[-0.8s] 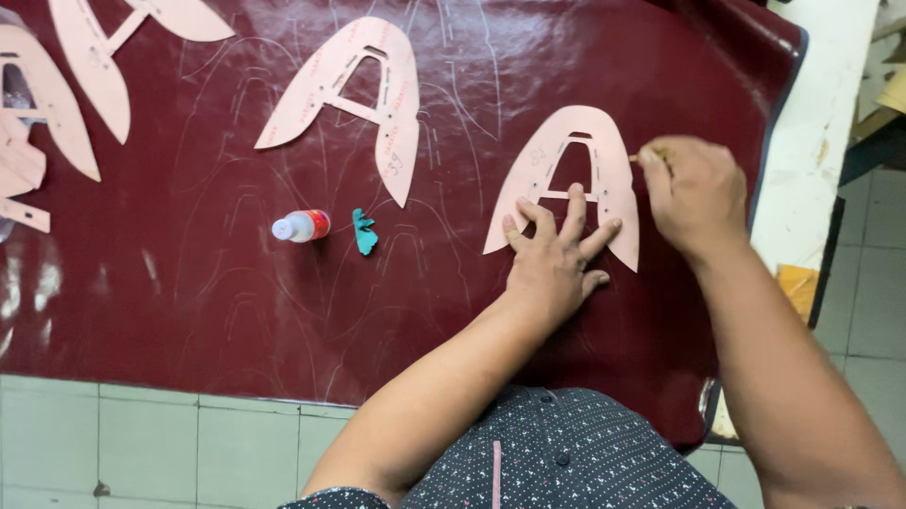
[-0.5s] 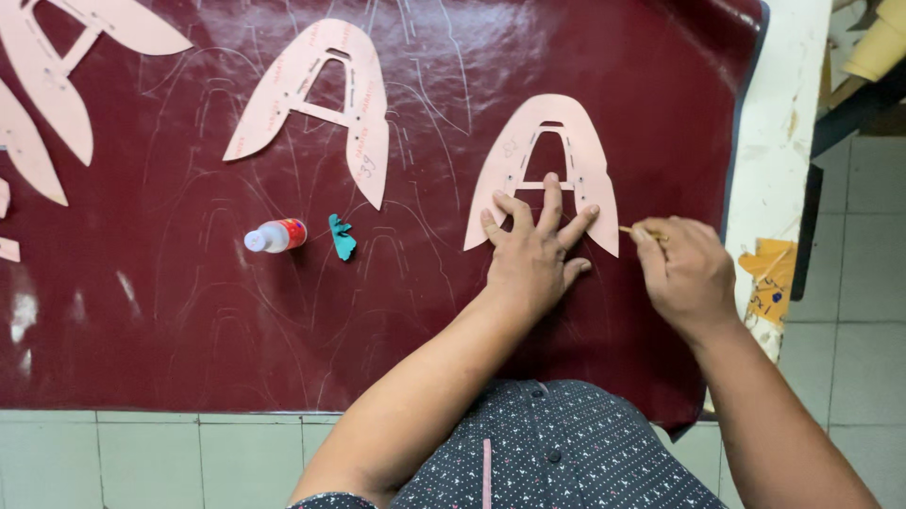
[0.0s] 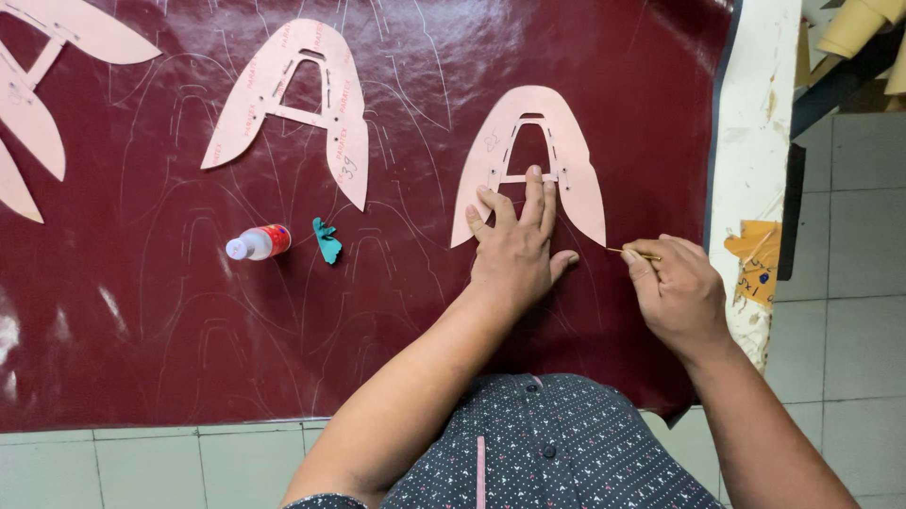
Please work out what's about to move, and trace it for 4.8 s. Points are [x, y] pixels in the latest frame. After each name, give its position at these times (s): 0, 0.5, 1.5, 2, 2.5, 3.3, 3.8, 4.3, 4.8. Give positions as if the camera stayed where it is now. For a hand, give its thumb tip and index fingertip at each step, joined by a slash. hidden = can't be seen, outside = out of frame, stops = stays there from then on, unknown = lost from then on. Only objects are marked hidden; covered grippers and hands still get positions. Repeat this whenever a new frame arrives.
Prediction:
thin gold marking pen: [637, 254] [594, 209] [585, 173] [572, 116] [531, 161] [532, 157] [545, 121] [547, 114] [554, 100]
right hand: [628, 254]/[630, 250] [586, 206]/[590, 203] [579, 172]/[582, 170] [561, 116]/[567, 113] [528, 162]/[528, 159] [527, 156]/[529, 151] [534, 123]/[538, 122] [536, 116]/[541, 114] [545, 97]/[550, 97]

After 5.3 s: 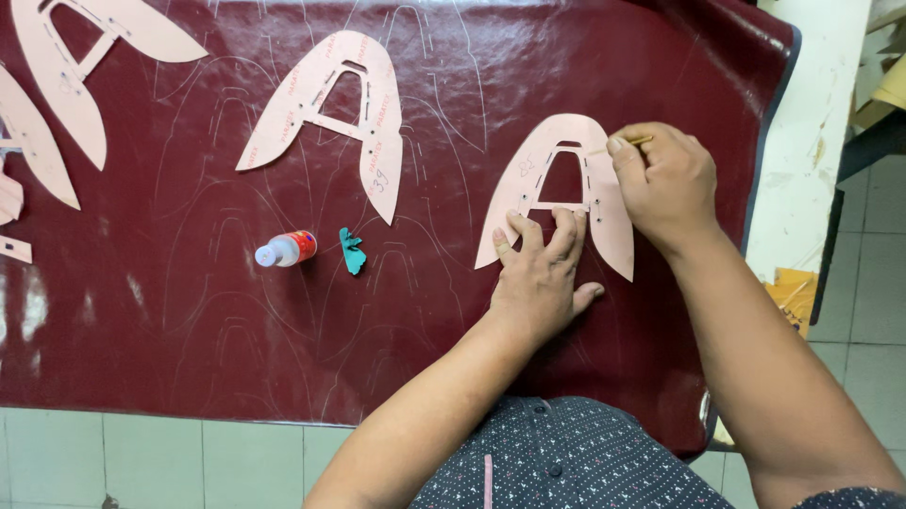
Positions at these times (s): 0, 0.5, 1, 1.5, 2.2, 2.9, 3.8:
thin gold marking pen: [626, 143] [619, 160] [623, 191] [631, 203] [630, 223] [558, 197] [613, 180]
left hand: [600, 294]/[575, 208] [599, 292]/[575, 208] [598, 294]/[574, 208] [600, 291]/[573, 209] [599, 293]/[575, 209] [597, 294]/[578, 228] [583, 291]/[569, 222]
right hand: [616, 143]/[617, 143] [610, 160]/[616, 162] [614, 191]/[617, 191] [625, 198]/[627, 198] [624, 222]/[627, 219] [549, 198]/[549, 192] [615, 174]/[609, 174]

